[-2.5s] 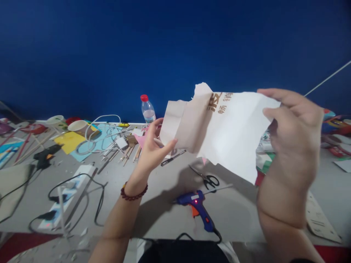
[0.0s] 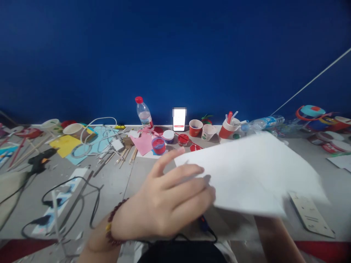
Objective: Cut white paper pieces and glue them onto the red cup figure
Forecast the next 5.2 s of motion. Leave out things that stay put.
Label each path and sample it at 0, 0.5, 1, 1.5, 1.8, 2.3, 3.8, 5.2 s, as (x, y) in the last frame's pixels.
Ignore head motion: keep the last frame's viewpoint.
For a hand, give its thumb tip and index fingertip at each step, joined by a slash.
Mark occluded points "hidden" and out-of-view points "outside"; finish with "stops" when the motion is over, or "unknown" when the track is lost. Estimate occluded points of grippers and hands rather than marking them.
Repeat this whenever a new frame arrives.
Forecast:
large white paper sheet: (252, 174) (248, 176) (225, 176) (221, 167) (210, 162) (186, 125) (138, 118) (170, 122)
black-handled scissors: (199, 179) (199, 179) (199, 179) (199, 179) (199, 179) (199, 179) (204, 174) (187, 167)
left hand: (200, 194)/(209, 196) (195, 181)/(194, 191) (168, 164)/(181, 170) (174, 166)/(172, 157) (166, 162)/(159, 142) (162, 158)/(159, 150) (160, 154)/(156, 163) (180, 156)/(174, 149)

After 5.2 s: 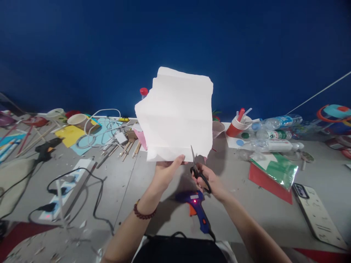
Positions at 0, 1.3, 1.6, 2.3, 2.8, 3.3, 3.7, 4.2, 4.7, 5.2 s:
large white paper sheet: (177, 117) (188, 116) (192, 118) (200, 119) (208, 122) (215, 122) (222, 122) (210, 132) (213, 136) (215, 136)
black-handled scissors: (197, 169) (198, 170) (197, 170) (197, 172) (197, 171) (199, 171) (206, 169) (207, 168) stops
left hand: (186, 154)/(180, 146) (186, 156)/(182, 144) (187, 157)/(184, 151) (187, 158)/(186, 153) (189, 160)/(186, 156) (191, 159)/(188, 155) (197, 150)/(189, 144) (201, 156)/(201, 162) (203, 154)/(199, 163) (204, 152)/(200, 161)
right hand: (197, 178)/(195, 175) (198, 180)/(197, 178) (195, 181)/(197, 179) (195, 184)/(198, 184) (192, 186)/(196, 184) (192, 186)/(200, 184) (199, 183)/(203, 180) (197, 181)/(204, 176) (206, 183)/(201, 180) (206, 179)/(205, 177)

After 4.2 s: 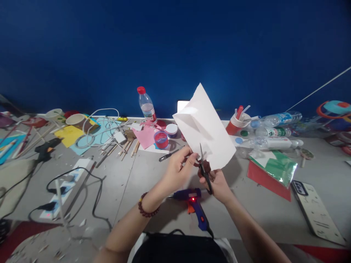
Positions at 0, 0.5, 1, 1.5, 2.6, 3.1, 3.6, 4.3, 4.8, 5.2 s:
large white paper sheet: (207, 130) (210, 134) (212, 134) (215, 134) (218, 135) (216, 133) (213, 133) (220, 137) (218, 138) (219, 141)
black-handled scissors: (203, 166) (204, 167) (205, 165) (209, 164) (210, 164) (208, 162) (212, 188) (225, 186) (217, 179) (214, 177)
left hand: (198, 154)/(198, 161) (199, 152)/(196, 161) (201, 150)/(197, 159) (206, 148)/(202, 159) (210, 154)/(199, 164) (204, 149)/(198, 161) (198, 145)/(195, 155) (204, 152)/(200, 162) stops
right hand: (194, 179)/(202, 174) (203, 181)/(199, 178) (203, 177)/(203, 175) (207, 178)/(205, 175) (208, 179)/(206, 174) (206, 173)/(204, 172) (214, 198)/(213, 200) (234, 196)/(225, 199) (222, 191)/(214, 192) (213, 186)/(211, 192)

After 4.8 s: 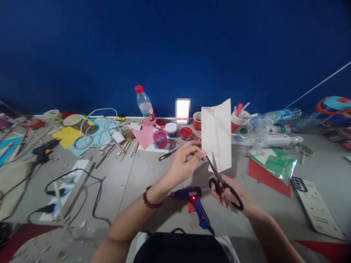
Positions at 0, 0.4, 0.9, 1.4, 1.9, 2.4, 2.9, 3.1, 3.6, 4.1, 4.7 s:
large white paper sheet: (217, 137) (219, 139) (221, 138) (227, 132) (233, 129) (228, 127) (247, 124) (255, 122) (254, 129) (268, 132) (260, 128)
black-handled scissors: (218, 178) (215, 176) (213, 172) (213, 172) (212, 170) (214, 166) stops
left hand: (205, 151)/(203, 162) (205, 152)/(202, 163) (208, 151)/(203, 162) (209, 150)/(205, 162) (209, 150)/(202, 162) (212, 151)/(210, 163) (211, 151)/(206, 163) (213, 151)/(206, 162) (214, 152)/(206, 164) (211, 153)/(202, 163) (208, 154)/(207, 166)
right hand: (223, 190)/(214, 190) (214, 184)/(211, 191) (214, 179)/(208, 186) (212, 182)/(207, 183) (208, 180)/(209, 185) (209, 175)/(210, 182) (211, 177)/(209, 178) (215, 181)/(212, 181) (218, 181)/(208, 181) (214, 180)/(209, 180) (214, 181)/(209, 184)

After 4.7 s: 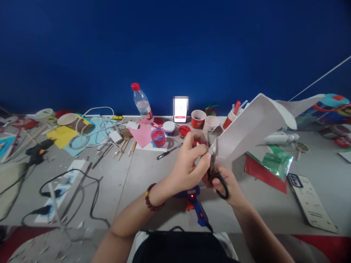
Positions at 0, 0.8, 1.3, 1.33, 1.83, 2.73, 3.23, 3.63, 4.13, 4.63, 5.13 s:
large white paper sheet: (258, 126) (294, 138) (265, 146) (261, 144) (222, 148) (232, 179) (228, 177) (231, 176) (231, 174) (245, 171) (237, 166)
black-handled scissors: (213, 164) (251, 171) (229, 151) (225, 148) (192, 147) (197, 164) (194, 165) (194, 167) (196, 163) stops
left hand: (206, 153)/(204, 165) (238, 173)/(246, 168) (219, 143)/(212, 161) (215, 141)/(209, 159) (190, 142)/(184, 153) (195, 159)/(189, 168) (190, 148)/(184, 155) (194, 149)/(189, 155) (194, 152)/(188, 159) (194, 152)/(191, 160) (197, 150)/(189, 158)
right hand: (211, 180)/(207, 182) (256, 196)/(228, 192) (237, 155)/(211, 169) (232, 152)/(208, 165) (193, 141)/(184, 155) (197, 160)/(190, 174) (192, 164)/(188, 177) (190, 170)/(187, 182) (195, 166)/(187, 177) (190, 172)/(191, 177) (195, 170)/(196, 177)

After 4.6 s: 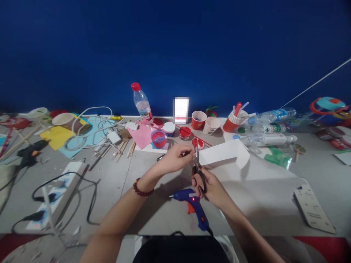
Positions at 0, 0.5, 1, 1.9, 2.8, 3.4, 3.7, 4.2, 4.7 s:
large white paper sheet: (250, 174) (241, 169) (242, 168) (253, 180) (253, 180) (245, 171) (249, 171) (253, 184) (251, 174)
left hand: (197, 154)/(193, 162) (199, 153)/(192, 161) (200, 152)/(196, 161) (196, 155)/(189, 162) (198, 156)/(191, 166) (199, 154)/(193, 165) (200, 153)/(196, 164) (195, 158)/(184, 166) (194, 162)/(187, 169)
right hand: (192, 174)/(193, 179) (198, 172)/(198, 179) (200, 171)/(198, 179) (195, 178)/(199, 181) (197, 176)/(198, 182) (200, 175)/(201, 181) (198, 174)/(201, 180) (195, 178)/(199, 181) (196, 182)/(199, 185)

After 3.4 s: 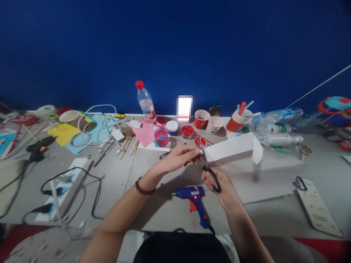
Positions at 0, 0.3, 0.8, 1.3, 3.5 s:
large white paper sheet: (250, 169) (253, 170) (257, 183) (255, 173) hidden
left hand: (203, 152)/(196, 163) (203, 151)/(199, 162) (199, 156)/(187, 164) (197, 160)/(190, 166) (191, 146)/(189, 158)
right hand: (202, 173)/(203, 180) (201, 172)/(203, 179) (198, 177)/(201, 179) (199, 180)/(201, 183) unknown

